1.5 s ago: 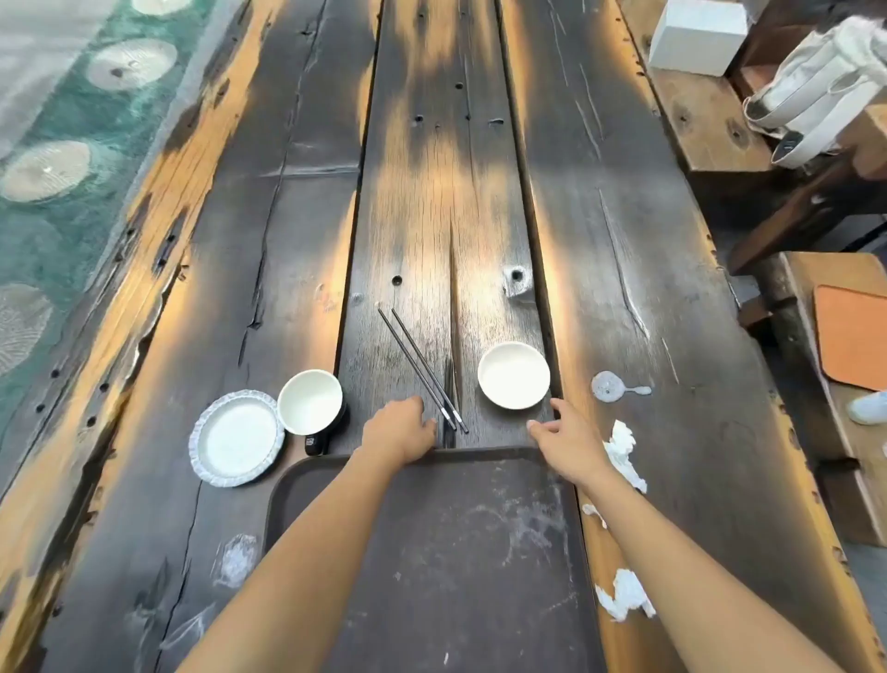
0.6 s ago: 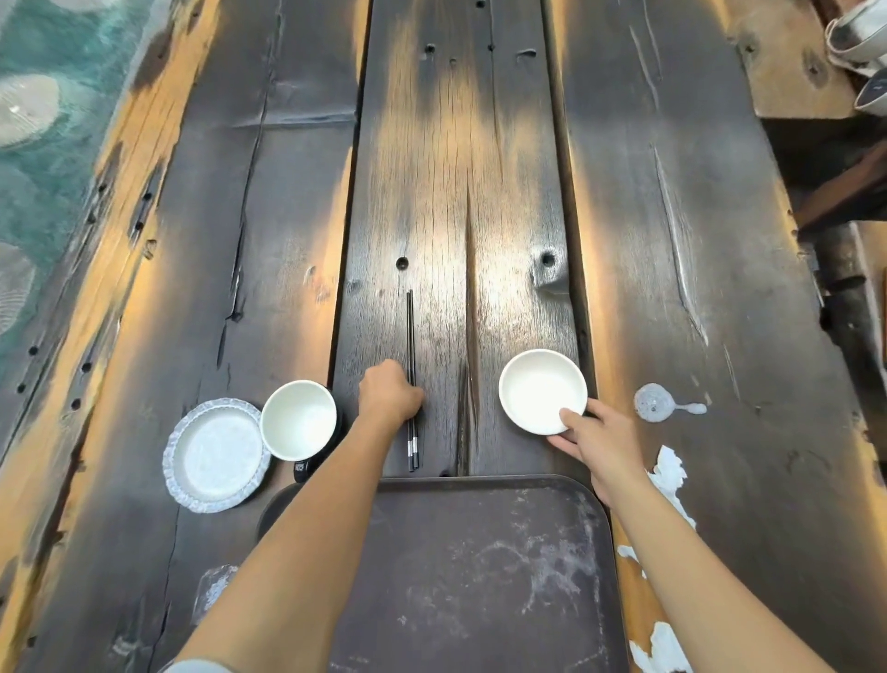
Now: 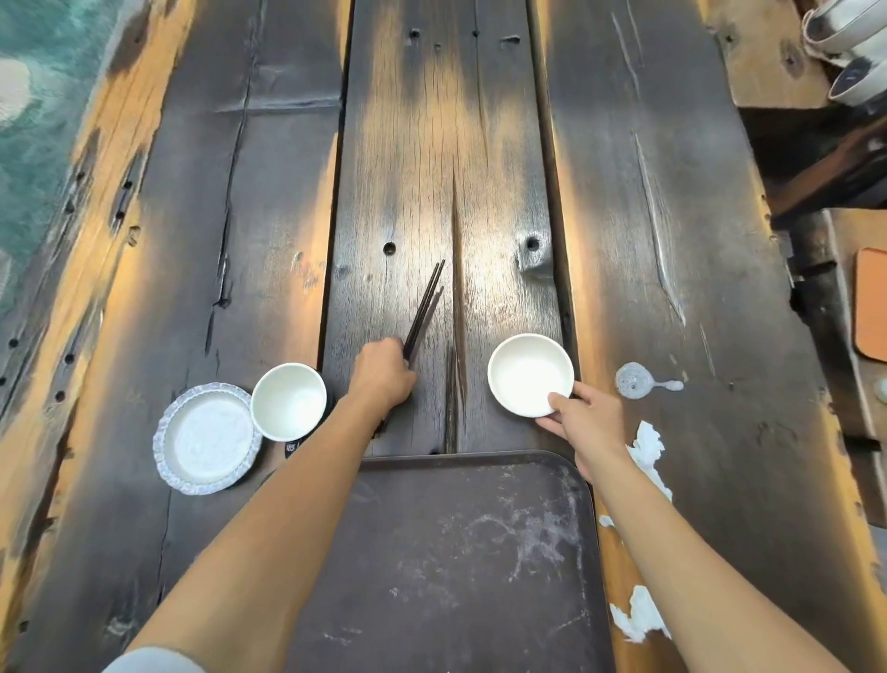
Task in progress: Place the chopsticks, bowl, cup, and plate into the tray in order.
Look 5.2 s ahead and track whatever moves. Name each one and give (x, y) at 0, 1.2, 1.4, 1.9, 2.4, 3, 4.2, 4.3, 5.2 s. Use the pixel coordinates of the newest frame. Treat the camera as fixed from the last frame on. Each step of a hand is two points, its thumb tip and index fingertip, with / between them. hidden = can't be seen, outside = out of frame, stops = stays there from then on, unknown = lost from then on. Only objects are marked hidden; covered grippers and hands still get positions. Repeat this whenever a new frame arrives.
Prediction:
black chopsticks: (414, 340) (426, 503) (422, 493) (413, 482) (410, 479) (409, 480) (401, 485) stops
white bowl: (531, 375) (558, 512) (550, 512) (546, 503) (547, 502) (547, 494) stops
left hand: (400, 363)/(398, 365) (408, 504)/(405, 491) (378, 516)/(394, 505) (351, 528)/(380, 507) (352, 513)/(377, 500) (357, 508)/(376, 497) (146, 483)/(145, 479) (151, 473)/(147, 470) (163, 479)/(167, 474)
right hand: (551, 400)/(558, 382) (583, 543)/(584, 514) (575, 543)/(574, 516) (567, 530)/(572, 505) (568, 528)/(574, 504) (572, 513)/(580, 492) (295, 471)/(308, 456) (288, 462)/(297, 452) (273, 431)/(274, 439)

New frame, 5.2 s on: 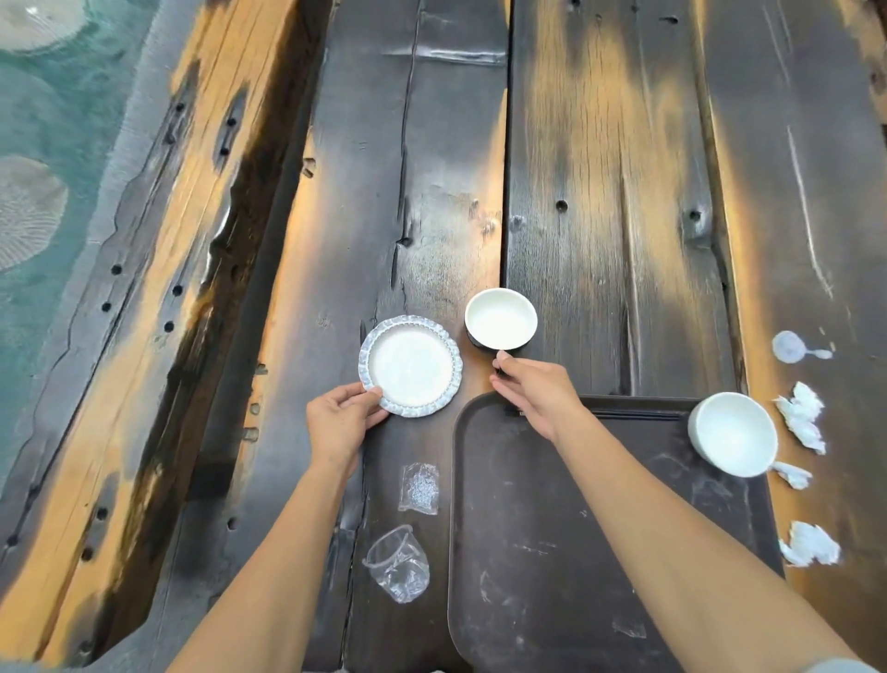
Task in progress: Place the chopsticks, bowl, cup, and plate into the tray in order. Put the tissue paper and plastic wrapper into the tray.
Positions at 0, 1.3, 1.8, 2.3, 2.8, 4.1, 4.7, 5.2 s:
black and white cup: (500, 322) (571, 470) (549, 473) (517, 454) stops
white plate with patterned rim: (410, 365) (502, 481) (507, 466) (508, 458) stops
crumpled white tissue wad: (809, 545) (809, 545) (809, 545) (809, 545) (809, 545) (799, 553) (797, 428) (809, 455)
left hand: (379, 394)/(373, 393) (474, 508)/(464, 501) (505, 524)/(501, 527) (488, 507)/(485, 508) (488, 509)/(489, 511) (682, 535)/(658, 477) (673, 518)/(657, 451) (673, 522)/(660, 454)
right hand: (498, 357)/(494, 365) (579, 525)/(571, 527) (556, 531)/(552, 527) (520, 504)/(512, 513) (510, 509)/(503, 520) (792, 565)/(799, 547) (813, 435)/(801, 416) (825, 440)/(829, 414)

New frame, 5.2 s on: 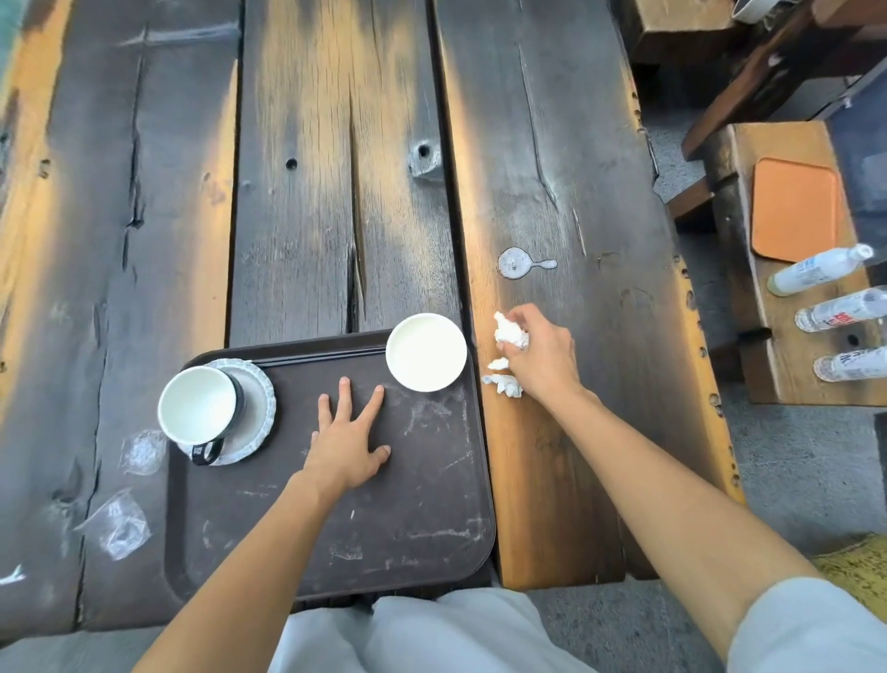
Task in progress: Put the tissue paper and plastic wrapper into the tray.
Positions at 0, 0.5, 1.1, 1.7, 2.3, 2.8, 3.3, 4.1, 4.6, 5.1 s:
long crumpled white tissue: (510, 332) (497, 403) (443, 433) (431, 467) stops
small crumpled white tissue: (503, 384) (494, 383) (443, 409) (433, 434) stops
crumpled white tissue wad: (500, 361) (495, 429) (448, 460) (439, 495) (453, 482) stops
small crinkled clear wrapper: (144, 452) (144, 452) (144, 452) (144, 452) (144, 452) (132, 458) (136, 465) (250, 535) stops
larger clear plastic wrapper: (118, 525) (118, 525) (118, 525) (118, 525) (118, 525) (123, 521) (103, 541) (228, 521) (206, 523) (198, 526)
left hand: (386, 447)/(377, 385) (383, 449)/(377, 386) (382, 449)/(377, 388) (362, 470)/(362, 415) (160, 522)/(171, 510) (128, 536)/(101, 506) (71, 562)/(60, 549) (186, 530)/(192, 514) (196, 524)/(186, 486) (369, 490)/(368, 440)
right hand: (504, 344)/(509, 318) (496, 410)/(494, 386) (443, 443)/(440, 420) (414, 482)/(421, 445) (245, 512)/(287, 529) (112, 483)/(112, 447) (118, 476)/(133, 475) (241, 551)/(242, 553) (293, 515)/(310, 489) (440, 444)/(440, 435)

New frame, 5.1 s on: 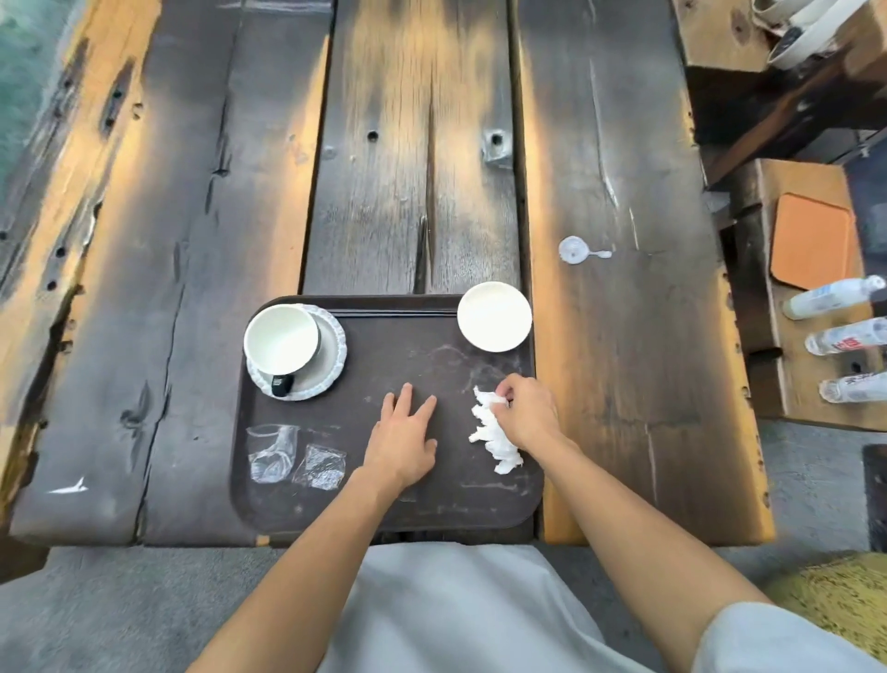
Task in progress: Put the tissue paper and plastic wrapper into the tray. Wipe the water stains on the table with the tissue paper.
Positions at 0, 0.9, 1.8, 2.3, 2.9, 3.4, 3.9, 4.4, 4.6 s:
small crumpled white tissue: (489, 398) (492, 380) (690, 247) (596, 249) (592, 231) (608, 227) (565, 276) (552, 251) (565, 284)
left hand: (432, 436)/(430, 392) (434, 417)/(427, 397) (532, 247)/(534, 215) (521, 238)/(529, 214) stops
right hand: (497, 403)/(497, 396) (498, 386)/(502, 388) (692, 253)/(693, 247) (603, 258)/(602, 251) (601, 238)/(597, 232) (617, 232)/(615, 224) (580, 273)/(572, 269) (563, 248)/(552, 247) (572, 276)/(562, 276)

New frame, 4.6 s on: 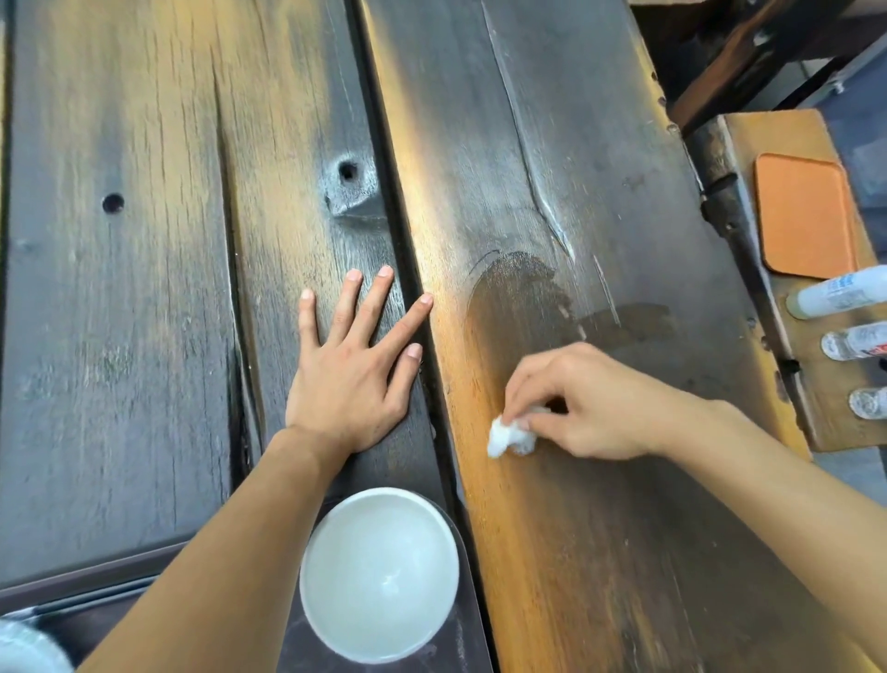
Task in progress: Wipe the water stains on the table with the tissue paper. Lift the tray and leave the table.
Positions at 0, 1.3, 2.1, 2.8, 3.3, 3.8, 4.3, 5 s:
small crumpled white tissue: (510, 437) (563, 399) (485, 388) (529, 572) outside outside outside outside
left hand: (411, 349)/(420, 296) (413, 348)/(423, 298) (412, 348)/(424, 299) (346, 388)/(356, 330) outside outside outside outside
right hand: (521, 421)/(503, 424) (576, 396)/(565, 385) (502, 391)/(487, 377) (552, 568)/(530, 561) outside outside outside outside/(491, 672)

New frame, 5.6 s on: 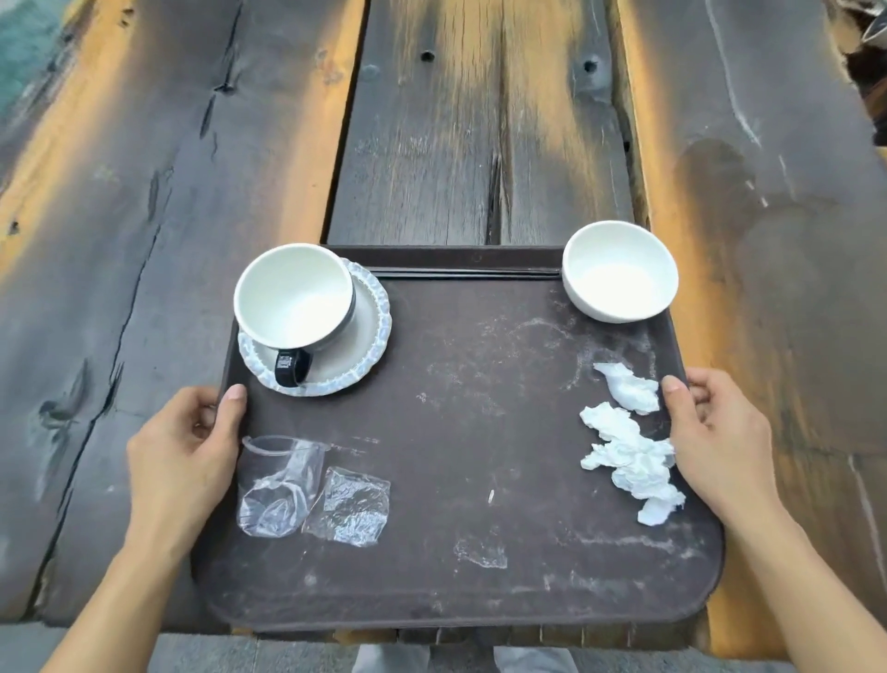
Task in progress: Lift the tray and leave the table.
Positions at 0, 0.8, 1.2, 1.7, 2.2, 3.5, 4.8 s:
black chopsticks: (450, 273) (270, 291) outside hidden hidden hidden hidden
white bowl: (619, 272) (571, 133) hidden hidden hidden hidden hidden
black and white cup: (295, 301) outside hidden hidden hidden hidden hidden
white plate with patterned rim: (317, 329) (85, 502) outside hidden hidden hidden hidden
long crumpled white tissue: (618, 441) (718, 446) outside hidden hidden hidden hidden
small crumpled white tissue: (629, 387) (691, 337) outside hidden hidden hidden hidden
crumpled white tissue wad: (649, 480) (800, 483) outside hidden hidden hidden hidden
small crinkled clear wrapper: (349, 506) outside outside hidden hidden hidden hidden
larger clear plastic wrapper: (280, 487) outside hidden hidden hidden hidden hidden
dark brown tray: (455, 430) (416, 533) outside outside hidden hidden hidden
left hand: (240, 387)/(238, 412) outside unknown
right hand: (670, 379)/(668, 380) (727, 281)/(721, 293) (416, 404)/(435, 390) unknown

